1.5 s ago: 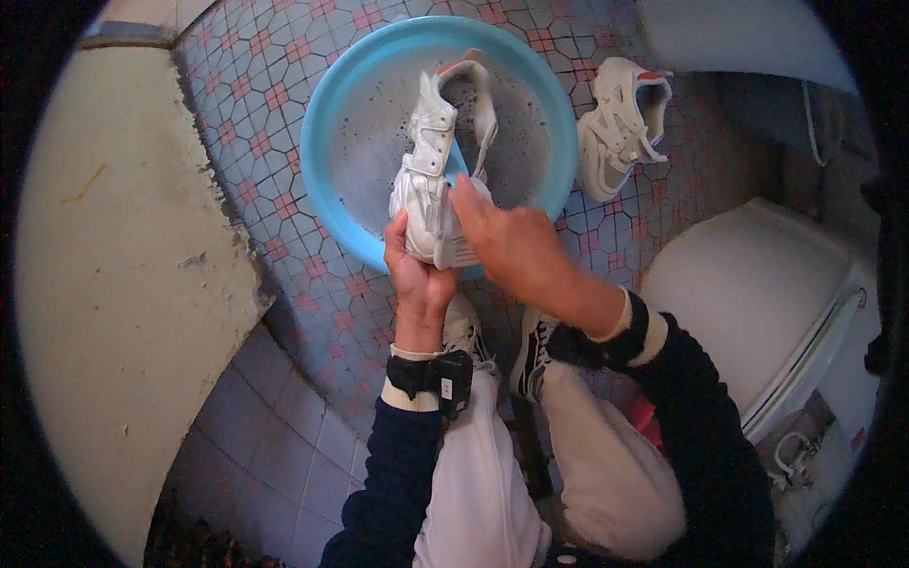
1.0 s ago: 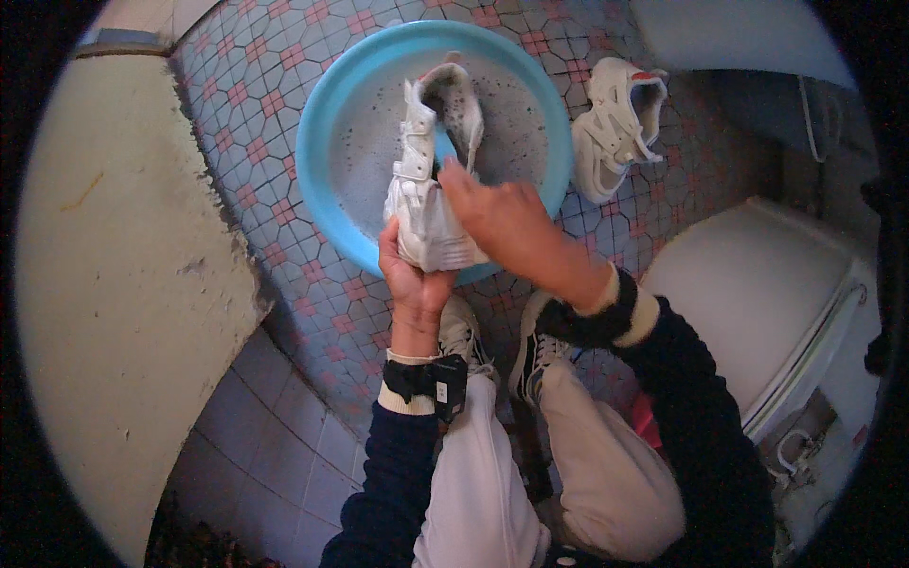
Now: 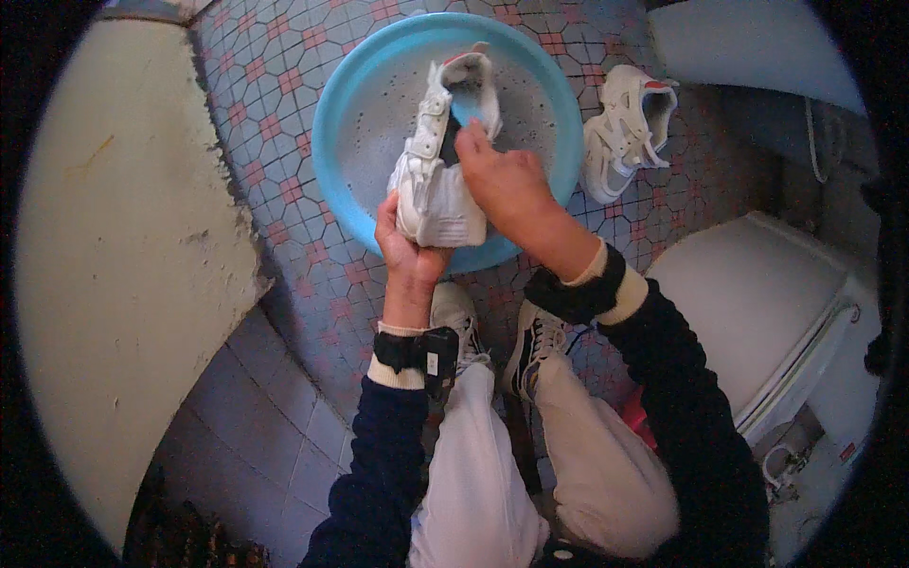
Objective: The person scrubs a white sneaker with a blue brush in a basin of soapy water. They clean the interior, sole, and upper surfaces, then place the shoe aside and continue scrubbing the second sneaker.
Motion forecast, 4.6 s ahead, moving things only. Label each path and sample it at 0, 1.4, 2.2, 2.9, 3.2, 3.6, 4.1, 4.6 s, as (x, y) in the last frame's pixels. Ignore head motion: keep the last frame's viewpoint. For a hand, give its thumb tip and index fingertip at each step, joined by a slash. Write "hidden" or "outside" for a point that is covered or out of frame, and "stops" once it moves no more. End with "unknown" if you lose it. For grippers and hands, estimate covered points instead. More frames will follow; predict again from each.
blue scrub brush: (463, 114) (464, 139) (469, 149) (474, 137) (471, 113) (466, 111) (474, 133) (471, 150)
left hand: (394, 193)/(424, 167) (407, 186)/(437, 161) (410, 184)/(443, 158) (411, 186)/(439, 160) (415, 195)/(444, 168) (413, 195)/(444, 169) (413, 196)/(440, 171) (410, 197)/(437, 173)
right hand: (483, 171)/(474, 137) (480, 186)/(470, 155) (482, 186)/(479, 164) (494, 183)/(485, 162) (490, 168)/(476, 134) (485, 167)/(470, 133) (498, 183)/(480, 142) (485, 197)/(477, 164)

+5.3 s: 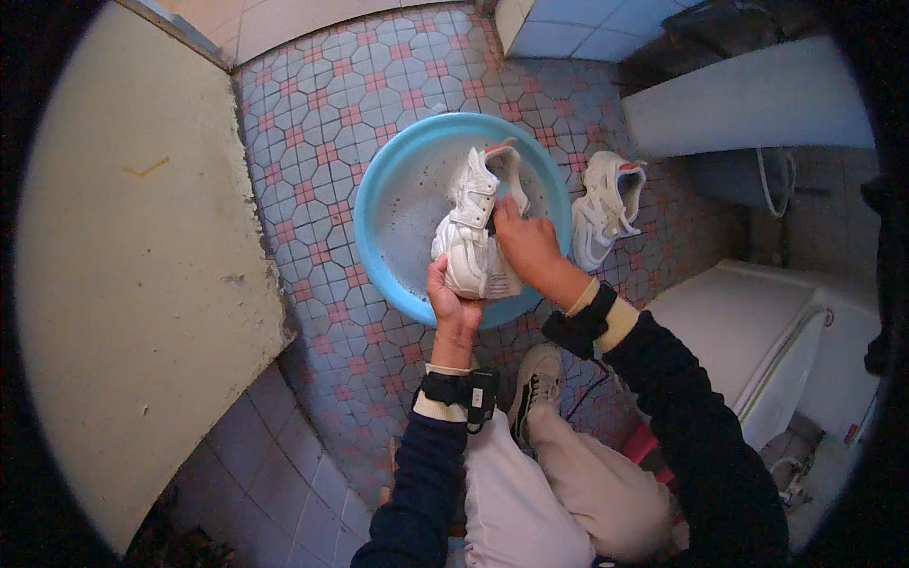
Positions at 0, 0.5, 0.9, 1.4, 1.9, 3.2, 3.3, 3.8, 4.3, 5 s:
white sneaker: (477, 223) (475, 225) (474, 226) (473, 226) (471, 224) (467, 209) (468, 211) (479, 195) (473, 202) (473, 213)
blue scrub brush: (503, 193) (499, 213) (493, 199) (493, 223) (486, 212) (536, 255) (536, 262) (533, 254) (527, 250) (497, 234)
left hand: (442, 256)/(462, 237) (438, 256)/(459, 238) (439, 256)/(462, 236) (434, 256)/(451, 239) (437, 255)/(457, 239) (455, 261)/(439, 221) (456, 258)/(439, 219) (399, 239)/(393, 224) (497, 249)/(491, 238) (469, 261)/(446, 232)
right hand: (508, 240)/(504, 214) (508, 263)/(502, 238) (505, 251)/(497, 218) (501, 263)/(495, 237) (496, 250)/(487, 214) (512, 222)/(505, 224) (511, 223)/(505, 226) (521, 218)/(501, 219) (512, 233)/(491, 231) (533, 276)/(521, 246)

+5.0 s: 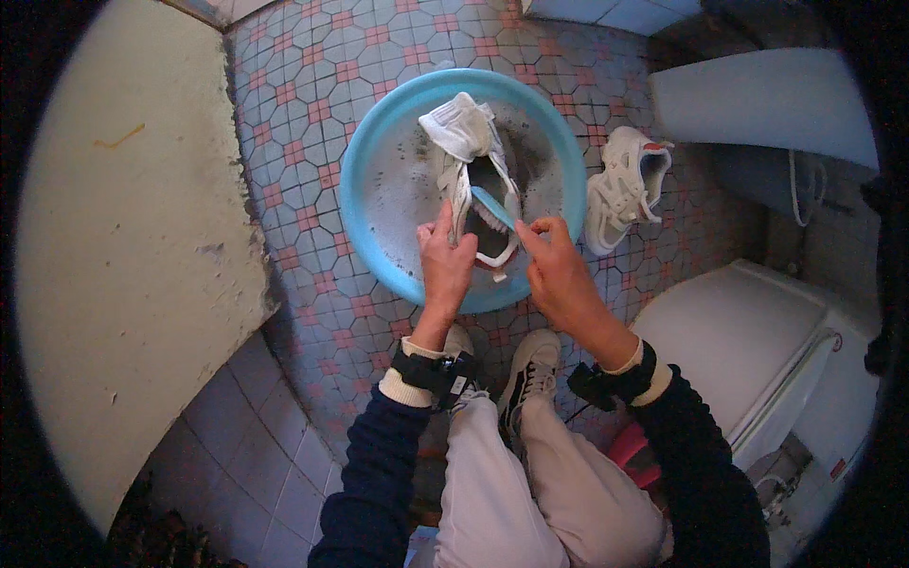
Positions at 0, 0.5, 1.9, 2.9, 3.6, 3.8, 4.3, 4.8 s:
white sneaker: (474, 182) (472, 186) (497, 186) (486, 183) stops
blue scrub brush: (497, 209) (480, 181) (509, 184) (491, 230) (485, 212) (489, 169) (487, 168) (488, 193)
left hand: (465, 236)/(443, 201) (462, 226)/(458, 201) (474, 222)/(472, 201) (469, 220)/(471, 211) stops
right hand: (535, 260)/(524, 225) (499, 217)/(490, 184) (541, 239)/(526, 206) (502, 237)/(491, 216) (527, 249)/(500, 226) (514, 207)/(495, 182) (506, 210)/(488, 185) (514, 222)/(501, 201)

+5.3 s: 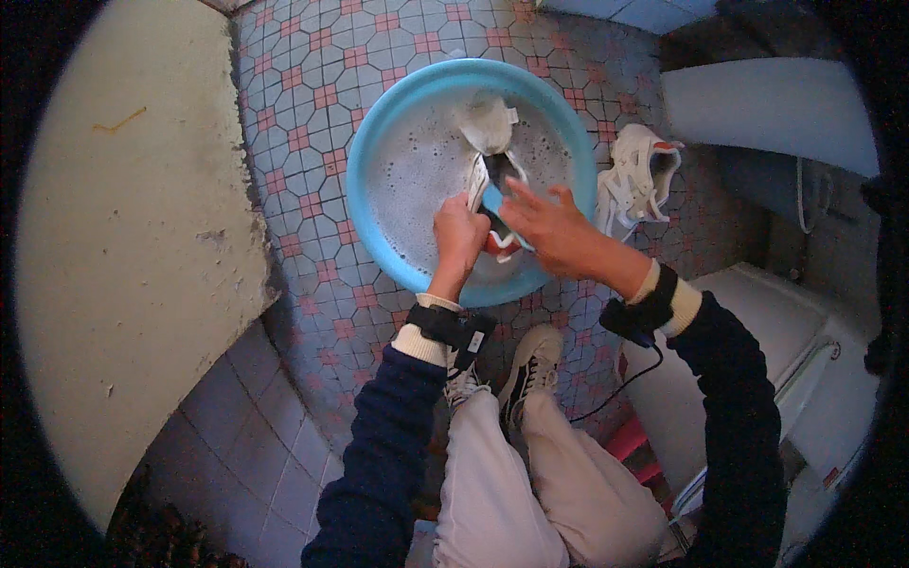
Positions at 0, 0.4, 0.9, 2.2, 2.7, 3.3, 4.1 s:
blue scrub brush: (496, 202) (495, 170) hidden hidden hidden hidden (497, 199)
right hand: (528, 242)/(513, 212) (514, 215)/(504, 194) (510, 189)/(504, 165) (512, 198)/(504, 172) (513, 202)/(511, 185) (526, 212)/(522, 198) (522, 245)/(513, 219)

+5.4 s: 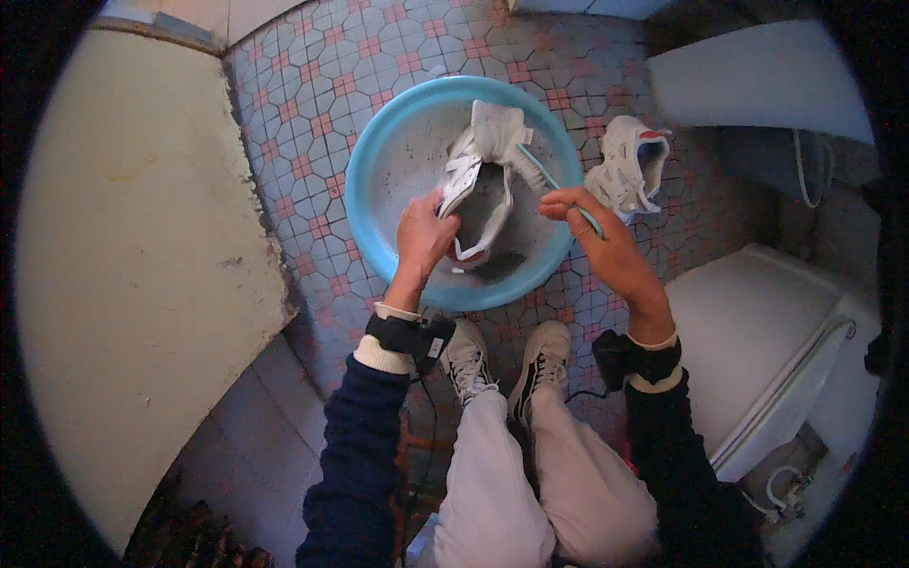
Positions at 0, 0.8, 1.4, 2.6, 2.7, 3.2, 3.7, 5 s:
white sneaker: (481, 180) (461, 188) (464, 200) (459, 178) (458, 175) (447, 165) (448, 173) (436, 180)
blue scrub brush: (547, 177) (561, 193) (542, 176) (519, 155) (500, 167) (475, 154) (477, 159) (517, 174)
left hand: (451, 217)/(446, 195) (515, 187)/(523, 166) (491, 256)/(501, 232) (462, 201)/(464, 180) (456, 195)/(457, 176) (451, 182)/(454, 169) (453, 180)/(454, 175) (482, 191)/(472, 186)
right hand: (560, 211)/(544, 199) (561, 217)/(548, 210) (528, 216)/(550, 180) (510, 193)/(522, 173) (506, 198)/(514, 178) (491, 189)/(483, 162) (492, 189)/(487, 165) (514, 222)/(515, 191)

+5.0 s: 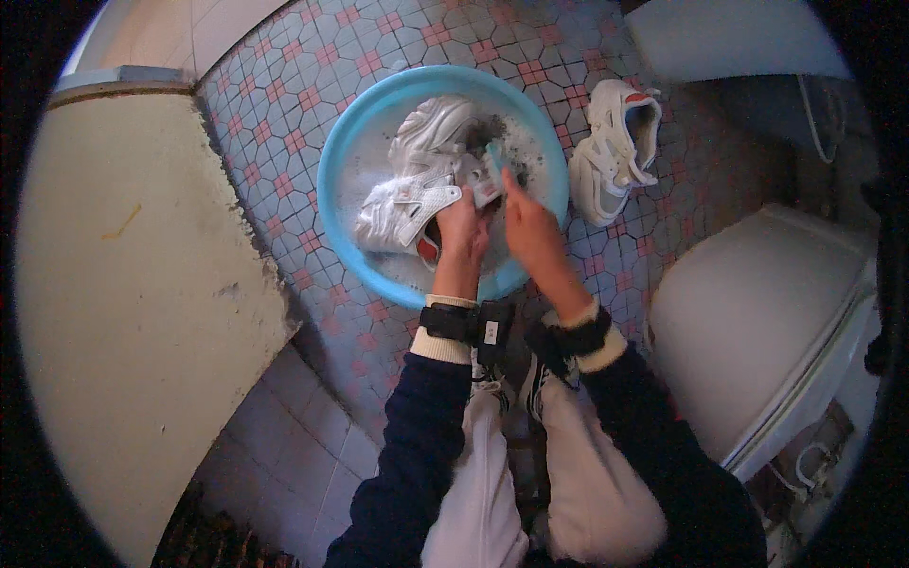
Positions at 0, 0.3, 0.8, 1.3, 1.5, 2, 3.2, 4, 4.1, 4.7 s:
blue scrub brush: (497, 160) (497, 159) (492, 159) (492, 177) (492, 180) (499, 175) (499, 184) (498, 162) (495, 180) (494, 180)
left hand: (465, 182)/(455, 177) (469, 186)/(461, 173) (473, 174)/(480, 170) stops
right hand: (501, 210)/(498, 178) (499, 203)/(494, 176) (498, 191)/(492, 164) (503, 198)/(498, 175) (501, 201)/(495, 177) (512, 204)/(505, 176) (513, 220)/(507, 193) (506, 193)/(499, 163) (509, 212)/(504, 182) (509, 216)/(501, 185)

